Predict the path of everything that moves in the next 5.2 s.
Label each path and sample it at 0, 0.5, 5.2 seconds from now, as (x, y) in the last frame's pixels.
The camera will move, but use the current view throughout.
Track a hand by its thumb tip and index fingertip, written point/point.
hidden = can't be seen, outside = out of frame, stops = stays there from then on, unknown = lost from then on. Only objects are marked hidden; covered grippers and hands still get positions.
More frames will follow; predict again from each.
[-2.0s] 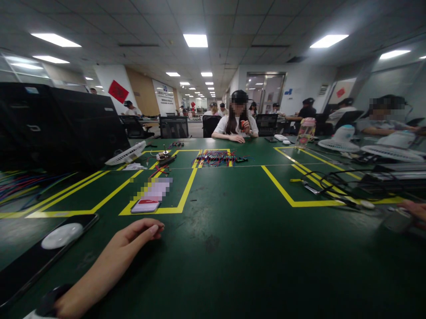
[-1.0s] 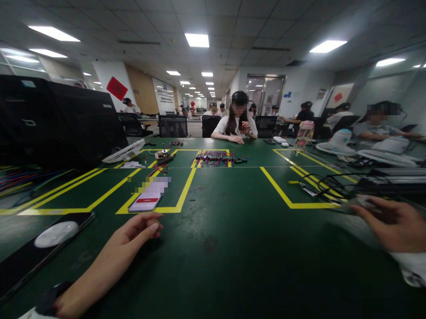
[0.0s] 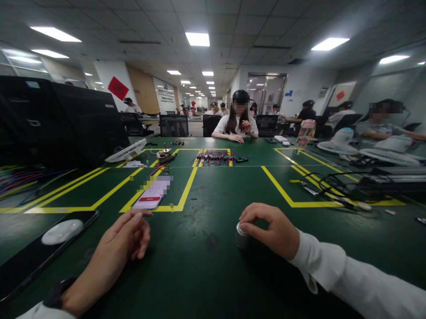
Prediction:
left hand: (147, 213)/(151, 214) (147, 213)/(153, 220) (153, 216)/(157, 227)
right hand: (242, 227)/(243, 228) (254, 208)/(252, 211) unknown

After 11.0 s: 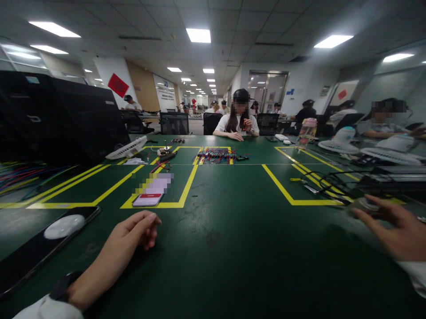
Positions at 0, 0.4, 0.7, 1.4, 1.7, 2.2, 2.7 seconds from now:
small silver cylindrical motor: (361, 208) (244, 223) (242, 225) (241, 226) (241, 226) (306, 199) (378, 213)
right hand: (342, 214)/(351, 197) (244, 231)/(246, 211) (238, 236)/(241, 211) (254, 226)/(253, 227) (265, 215)/(255, 213) (298, 202)/(307, 188) (355, 206)/(377, 190)

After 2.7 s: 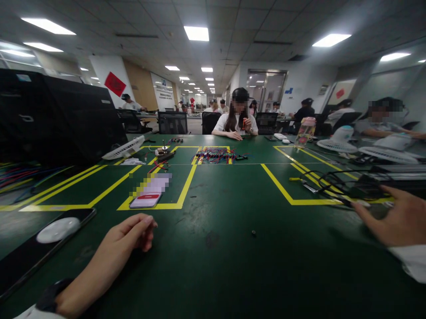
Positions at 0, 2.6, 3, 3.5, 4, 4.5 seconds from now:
small silver cylindrical motor: (377, 213) (385, 218) (388, 210) (250, 223) (242, 231) (242, 231)

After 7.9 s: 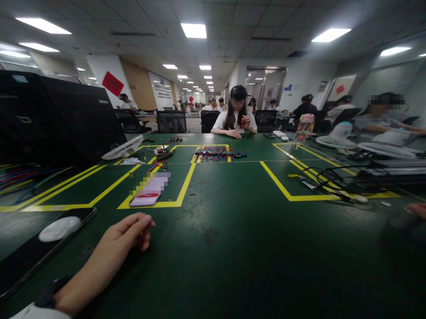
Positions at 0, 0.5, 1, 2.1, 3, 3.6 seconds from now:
small silver cylindrical motor: (401, 220) (401, 220) hidden (241, 223) (269, 200) (379, 207)

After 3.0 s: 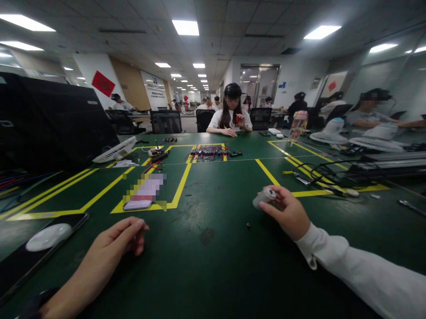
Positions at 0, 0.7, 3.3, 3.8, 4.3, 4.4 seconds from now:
small silver cylindrical motor: (264, 198) (369, 200) (369, 205) (364, 194) (361, 188) (343, 185)
right hand: (260, 204)/(263, 189) (344, 199)/(353, 184) unknown

